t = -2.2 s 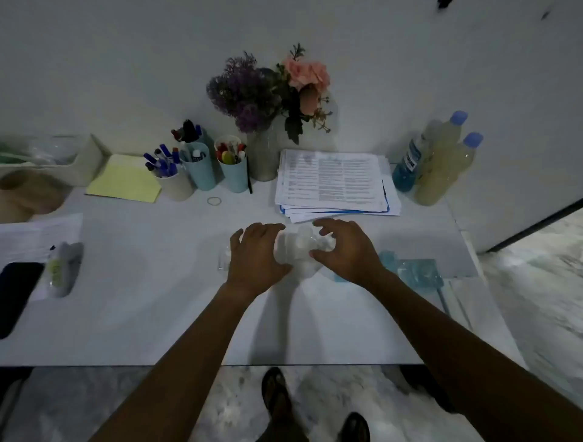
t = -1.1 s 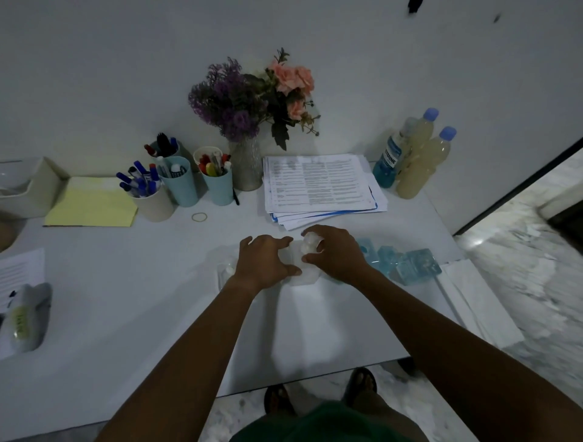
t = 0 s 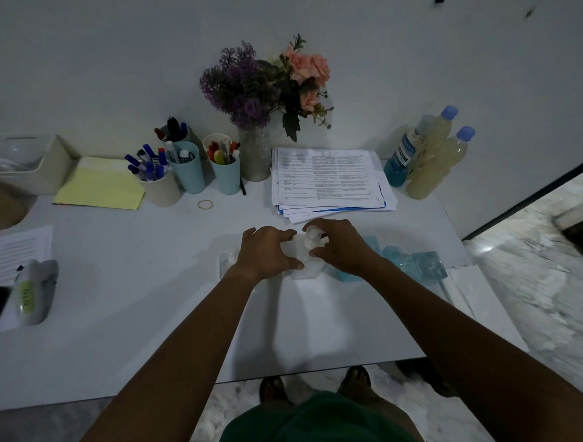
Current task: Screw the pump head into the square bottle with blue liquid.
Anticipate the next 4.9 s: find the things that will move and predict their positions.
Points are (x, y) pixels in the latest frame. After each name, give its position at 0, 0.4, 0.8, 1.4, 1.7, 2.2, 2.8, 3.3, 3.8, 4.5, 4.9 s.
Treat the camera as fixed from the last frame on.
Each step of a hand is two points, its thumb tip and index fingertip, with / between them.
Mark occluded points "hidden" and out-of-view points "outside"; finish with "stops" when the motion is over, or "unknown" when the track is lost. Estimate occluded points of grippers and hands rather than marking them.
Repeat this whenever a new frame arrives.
white pump head: (313, 236) (315, 236) (319, 213) (411, 181) (415, 204) (398, 218) (375, 238) (377, 239) (374, 243) stops
square bottle with blue liquid: (357, 260) (357, 260) (357, 260) (357, 260) (372, 259) (373, 258) (367, 259) (365, 260) (364, 261) (371, 262) (375, 261)
left hand: (305, 261)/(292, 231) (305, 260)/(292, 230) (306, 262)/(293, 231) (356, 263)/(336, 223) (370, 269)/(350, 231) (367, 264)/(350, 233) (366, 264)/(352, 233) (366, 263)/(350, 238) (367, 262)/(351, 235) stops
right hand: (307, 253)/(307, 231) (300, 252)/(308, 231) (311, 231)/(310, 203) (402, 192)/(413, 162) (403, 216)/(417, 186) (386, 230)/(393, 204) (364, 252)/(370, 238) (366, 254)/(371, 228) (366, 256)/(366, 230) (362, 254)/(374, 239) (372, 256)/(368, 235)

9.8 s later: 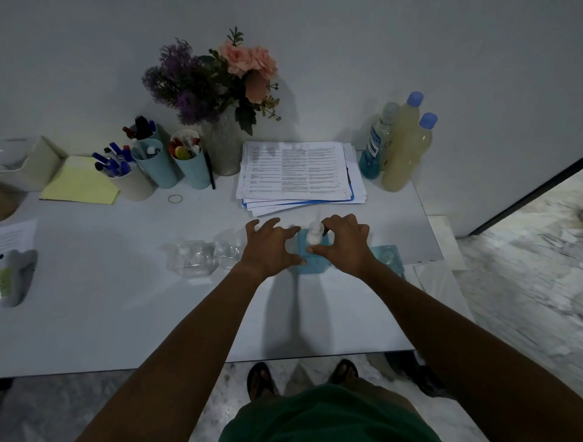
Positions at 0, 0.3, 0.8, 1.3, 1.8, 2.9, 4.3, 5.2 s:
white pump head: (315, 233) (315, 233) (316, 233) (321, 264) (330, 329) (323, 336) (322, 335) (333, 313)
square bottle with blue liquid: (312, 252) (312, 252) (312, 253) (312, 277) (322, 353) (321, 369) (319, 368) (329, 344)
left hand: (307, 256)/(297, 224) (307, 257)/(297, 223) (309, 260)/(298, 228) (301, 288)/(304, 259) (328, 370)/(318, 344) (329, 375)/(314, 346) (328, 371)/(309, 338) (338, 352)/(321, 325)
right hand: (307, 243)/(320, 228) (310, 243)/(319, 228) (309, 248)/(320, 222) (306, 294)/(317, 252) (332, 316)/(318, 316) (320, 312)/(313, 317) (323, 307)/(311, 317) (331, 287)/(312, 307)

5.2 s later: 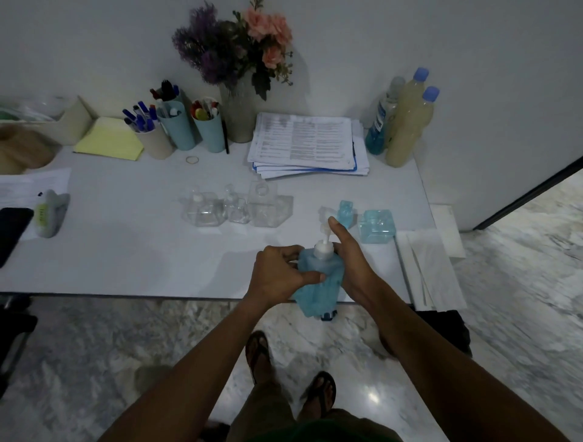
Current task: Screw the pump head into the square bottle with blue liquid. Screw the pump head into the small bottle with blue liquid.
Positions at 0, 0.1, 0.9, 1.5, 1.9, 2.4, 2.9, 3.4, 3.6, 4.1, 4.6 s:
white pump head: (324, 246) (329, 230) (316, 177) (316, 184) stops
square bottle with blue liquid: (320, 282) (325, 265) (313, 197) (313, 202) stops
left hand: (325, 277)/(313, 258) (329, 264)/(318, 244) (308, 203)/(305, 179) (307, 202)/(304, 183) (306, 202)/(303, 180) (292, 202)/(290, 177) (221, 207)/(215, 185) (220, 212)/(216, 194) (223, 217)/(218, 200) (225, 212)/(223, 206) (224, 211)/(223, 206)
right hand: (324, 222)/(307, 246) (330, 209)/(316, 225) (312, 205)/(322, 174) (313, 205)/(325, 179) (314, 206)/(327, 178) (328, 200)/(333, 190) (255, 200)/(257, 192) (220, 203)/(226, 185) (223, 199)/(227, 187) (227, 205)/(227, 192) (218, 198)/(232, 192)

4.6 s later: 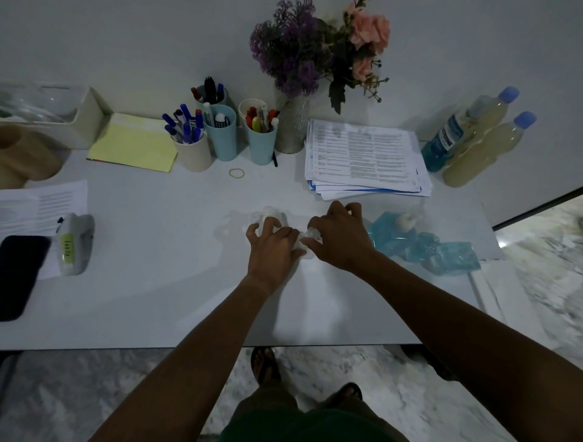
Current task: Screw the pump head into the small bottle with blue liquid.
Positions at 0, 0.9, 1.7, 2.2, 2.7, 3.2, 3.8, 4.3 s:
small clear pump head: (312, 237) (310, 236) (311, 235) (338, 201) (474, 173) (499, 220) (467, 232) (452, 259)
small bottle with blue liquid: (422, 247) (422, 247) (422, 247) (422, 247) (422, 247) (426, 247) (415, 252) (418, 270)
left hand: (300, 249)/(295, 240) (304, 246)/(295, 240) (303, 247)/(294, 239) (300, 246)/(293, 235) (392, 242)/(385, 228) (459, 256)/(438, 240) (438, 260)/(433, 252) (432, 273)/(428, 258)
right hand: (302, 238)/(311, 227) (300, 240)/(315, 228) (303, 241)/(310, 227) (330, 205)/(334, 189) (460, 177)/(470, 164) (488, 223)/(490, 209) (462, 239)/(456, 225) (450, 265)/(440, 254)

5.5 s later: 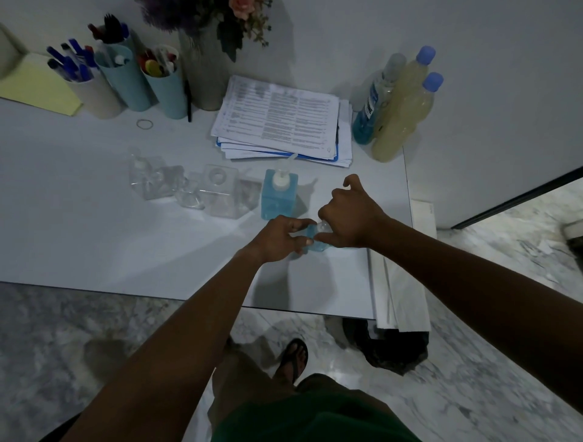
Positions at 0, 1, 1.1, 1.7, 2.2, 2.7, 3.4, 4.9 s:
small clear pump head: (324, 227) (325, 226) (324, 226) (327, 224) (326, 225) (325, 225) (323, 225) (290, 289)
small bottle with blue liquid: (315, 239) (316, 239) (316, 239) (316, 238) (316, 239) (316, 239) (315, 239) (288, 312)
left hand: (311, 239)/(313, 225) (310, 240)/(313, 226) (311, 240)/(314, 225) (310, 240)/(313, 225) (310, 241)/(313, 225) (310, 241)/(314, 226) (310, 241)/(314, 225) (279, 309)/(288, 288)
right hand: (313, 234)/(331, 222) (322, 234)/(320, 221) (325, 232)/(316, 221) (320, 231)/(325, 222) (317, 233)/(326, 220) (320, 239)/(320, 217) (318, 231)/(324, 223) (295, 277)/(272, 289)

